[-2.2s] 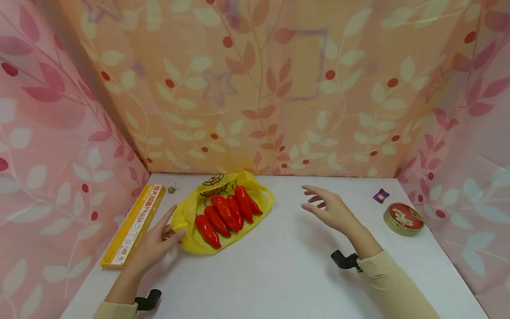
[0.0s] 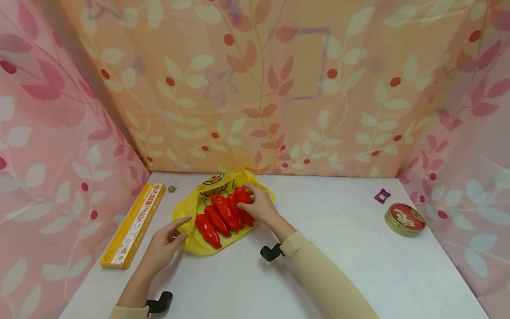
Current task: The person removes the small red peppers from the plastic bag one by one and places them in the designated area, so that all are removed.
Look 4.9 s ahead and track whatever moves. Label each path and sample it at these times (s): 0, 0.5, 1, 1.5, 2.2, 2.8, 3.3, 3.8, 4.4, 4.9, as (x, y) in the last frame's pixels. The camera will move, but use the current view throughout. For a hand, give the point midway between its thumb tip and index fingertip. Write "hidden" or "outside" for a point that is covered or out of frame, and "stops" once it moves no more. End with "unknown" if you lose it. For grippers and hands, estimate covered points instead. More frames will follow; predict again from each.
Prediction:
small red pepper: (244, 205) (259, 208) (286, 209) (317, 219) (355, 232) (371, 238) stops
right hand: (238, 194) (253, 195) (283, 195) (315, 205) (353, 217) (370, 224) (372, 225) (375, 222) (350, 210) (319, 206)

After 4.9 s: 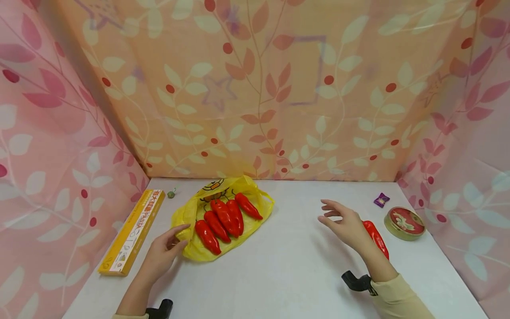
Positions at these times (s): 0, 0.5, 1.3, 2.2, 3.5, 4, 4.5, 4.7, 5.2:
small red pepper: (249, 206) (249, 206) (249, 206) (245, 203) (262, 218) (285, 223) (311, 230) (323, 233) (344, 236)
right hand: (319, 210) (292, 205) (262, 205) (243, 204) (255, 214) (281, 213) (308, 218) (318, 221) (340, 225)

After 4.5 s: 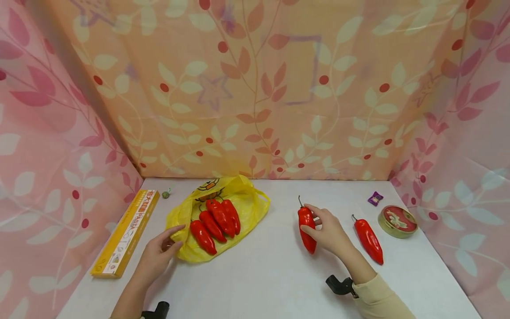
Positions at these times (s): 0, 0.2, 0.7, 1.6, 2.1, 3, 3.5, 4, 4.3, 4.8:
small red pepper: (307, 229) (319, 232) (339, 235) (355, 239) stops
right hand: (303, 217) (314, 220) (335, 224) (350, 229) (351, 230) (339, 220) (307, 216) (283, 212) (268, 210) (237, 211)

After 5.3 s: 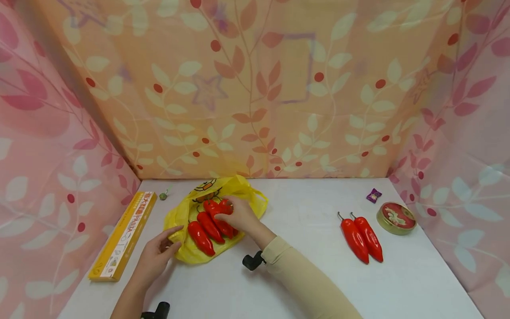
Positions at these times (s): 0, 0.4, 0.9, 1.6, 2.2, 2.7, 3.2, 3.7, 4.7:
small red pepper: (217, 216) (215, 212) (221, 210) (252, 208) (283, 214) (306, 220) (325, 229) (338, 232) (337, 234)
right hand: (216, 208) (210, 212) (216, 208) (247, 203) (278, 212) (304, 215) (323, 222) (338, 230) (340, 234)

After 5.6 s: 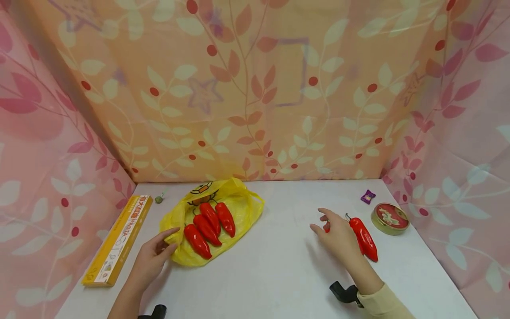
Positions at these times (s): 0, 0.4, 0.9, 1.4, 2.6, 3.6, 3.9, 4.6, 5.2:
small red pepper: (226, 219) (226, 219) (226, 219) (226, 219) (230, 216) (270, 224) (285, 224) (315, 232) (323, 238)
right hand: (314, 219) (288, 216) (264, 209) (236, 205) (226, 219) (263, 211) (280, 210) (310, 221) (319, 227)

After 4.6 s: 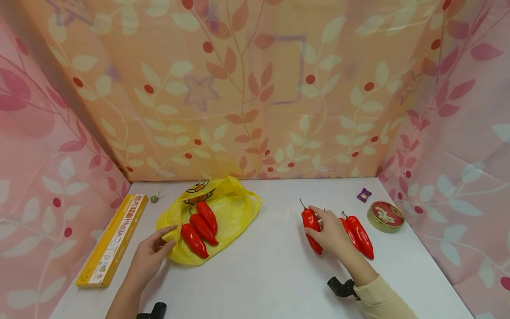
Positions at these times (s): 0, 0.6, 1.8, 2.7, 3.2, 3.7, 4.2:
small red pepper: (312, 230) (320, 236) (322, 241) stops
right hand: (307, 220) (316, 226) (300, 218) (240, 205) (216, 207) (205, 210) (205, 214)

